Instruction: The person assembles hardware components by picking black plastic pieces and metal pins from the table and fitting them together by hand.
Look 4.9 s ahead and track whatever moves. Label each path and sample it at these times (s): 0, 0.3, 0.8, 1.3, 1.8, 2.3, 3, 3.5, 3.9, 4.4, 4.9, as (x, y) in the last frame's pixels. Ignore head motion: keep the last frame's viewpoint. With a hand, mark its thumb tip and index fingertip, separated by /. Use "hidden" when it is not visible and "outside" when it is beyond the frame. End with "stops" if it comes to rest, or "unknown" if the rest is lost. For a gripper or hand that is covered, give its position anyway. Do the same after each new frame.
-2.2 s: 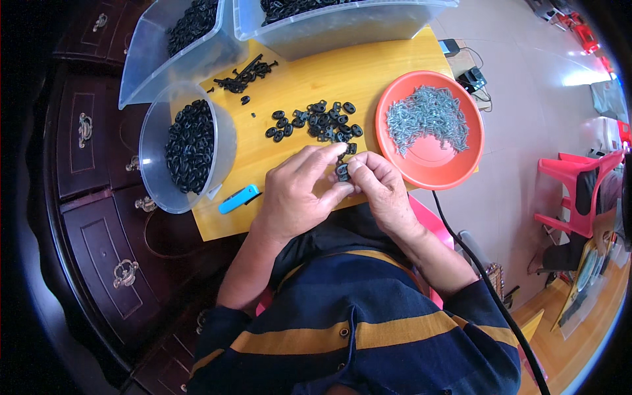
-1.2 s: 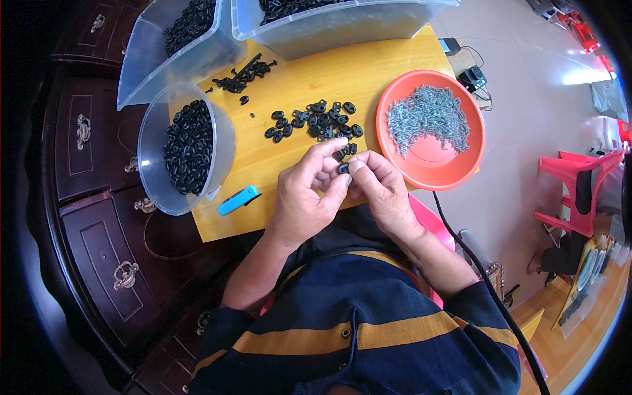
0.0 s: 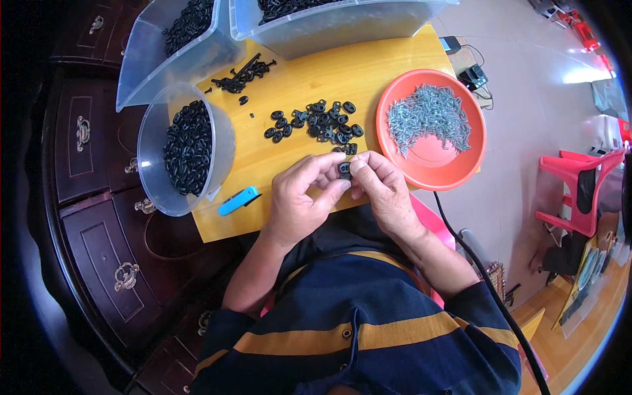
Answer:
black plastic cord lock: (345, 170) (344, 171) (344, 171) (343, 174) (343, 175) (342, 175) (344, 173) (343, 173) (320, 176) hidden hidden
left hand: (343, 182)/(342, 153) (346, 182)/(346, 155) (346, 180)/(347, 158) (351, 192)/(347, 155) (346, 184)/(347, 160) (345, 179)/(346, 160) (348, 178)/(348, 160) (346, 179)/(345, 162) (318, 173)/(323, 161) (307, 149)/(312, 133) (335, 162)/(336, 149)
right hand: (356, 162)/(348, 170) (356, 163)/(348, 170) (356, 163)/(348, 170) (355, 163)/(347, 172) (354, 164)/(347, 173) (354, 163)/(348, 173) (356, 165)/(350, 172) (354, 165)/(348, 172) (347, 177)/(345, 182) (329, 198)/(329, 203) (326, 213)/(329, 214)

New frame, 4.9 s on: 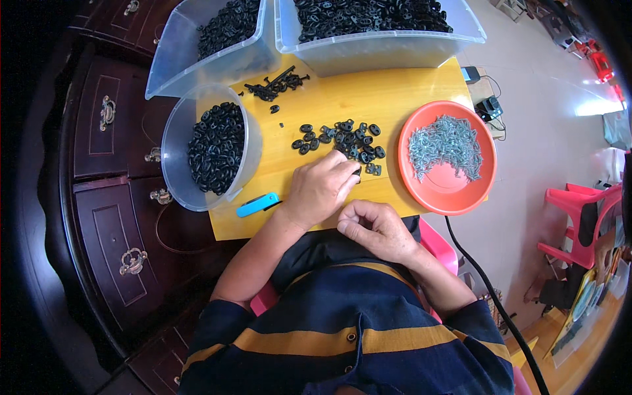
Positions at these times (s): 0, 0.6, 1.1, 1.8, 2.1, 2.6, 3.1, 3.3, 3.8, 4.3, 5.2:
black oval plastic housing: (357, 172) hidden hidden (328, 156) stops
small black plastic insert: hidden (347, 163) (347, 163) (352, 182) (362, 191) hidden hidden hidden hidden hidden hidden
left hand: (355, 179)/(357, 167) (331, 163)/(330, 159) (348, 171)/(347, 163) (345, 180)/(346, 182) (356, 191)/(357, 192) (387, 188)/(402, 166) (397, 190)/(414, 174) (398, 191)/(413, 177) (398, 192)/(412, 182) (397, 189)/(407, 184) (347, 208)/(348, 206)
right hand: (342, 226)/(345, 227) (348, 214)/(349, 217) (347, 215)/(348, 217) (360, 198)/(359, 192) (365, 196)/(366, 193) (347, 294)/(351, 289) (342, 286)/(347, 282) (342, 284)/(347, 281) (343, 281)/(347, 279) (340, 281)/(346, 279) (350, 226)/(340, 228)

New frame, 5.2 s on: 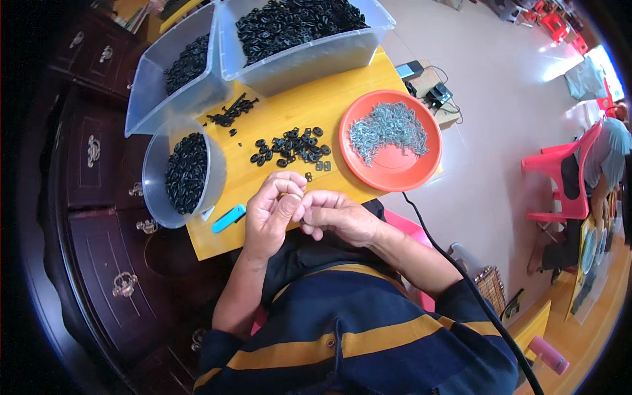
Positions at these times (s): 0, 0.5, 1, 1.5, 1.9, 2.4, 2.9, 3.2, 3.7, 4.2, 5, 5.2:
left hand: (297, 197)/(299, 197) (307, 258)/(306, 255) (294, 263)/(293, 265) (319, 261)/(322, 264) (321, 261)/(324, 261) (319, 261)/(321, 265) (308, 261)/(310, 261) (310, 263)/(309, 263) (310, 262)/(311, 261) (307, 260)/(306, 260) stops
right hand: (305, 215)/(297, 219) (314, 251)/(309, 252) (305, 258)/(306, 258) (341, 181)/(342, 179) (380, 135)/(383, 132) (377, 138)/(382, 132) (322, 261)/(320, 259) (317, 264)/(318, 267) (317, 258)/(318, 261) (313, 256)/(313, 259) (314, 250)/(310, 251) (315, 253)/(312, 252)

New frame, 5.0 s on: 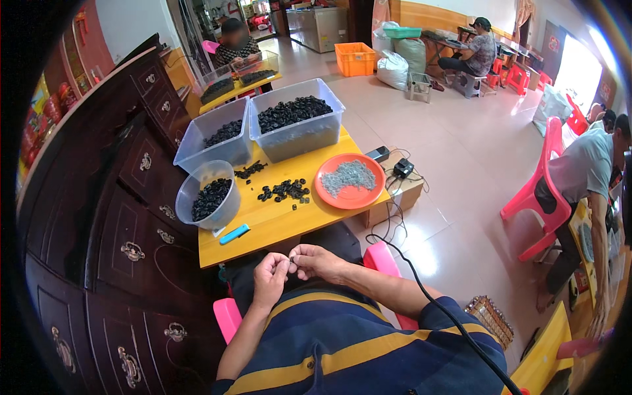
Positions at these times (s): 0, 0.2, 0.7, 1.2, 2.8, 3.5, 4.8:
small black plastic insert: (290, 260) (290, 261) (289, 263) (292, 266) (295, 260) (295, 260) (298, 245)
left hand: (287, 261)/(288, 263) (287, 262)/(288, 264) (284, 261)/(284, 263) (286, 260)/(287, 263) (288, 260)/(288, 261) (289, 259)/(290, 260) (278, 220)/(276, 206)
right hand: (294, 258)/(291, 260) (294, 259)/(292, 260) (292, 265)/(293, 267) (293, 263)/(289, 260) (299, 258)/(297, 257) (297, 259)/(296, 257) (303, 245)/(303, 245)

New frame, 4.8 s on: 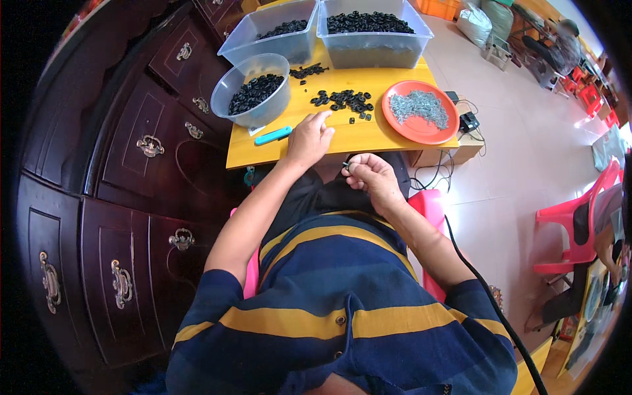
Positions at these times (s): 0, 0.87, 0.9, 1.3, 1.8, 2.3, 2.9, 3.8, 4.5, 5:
black oval plastic housing: hidden (326, 113) (326, 113) (328, 123) (331, 138) (334, 156) (335, 157) hidden (338, 159) (340, 164)
left hand: (329, 130)/(330, 115) (328, 116)/(327, 113) (328, 116)/(327, 113) (331, 122)/(325, 116) (331, 150)/(337, 146) (333, 163)/(334, 152) (331, 164)/(336, 154) (325, 155)/(329, 153) (338, 167)/(340, 157) (340, 171)/(343, 160)

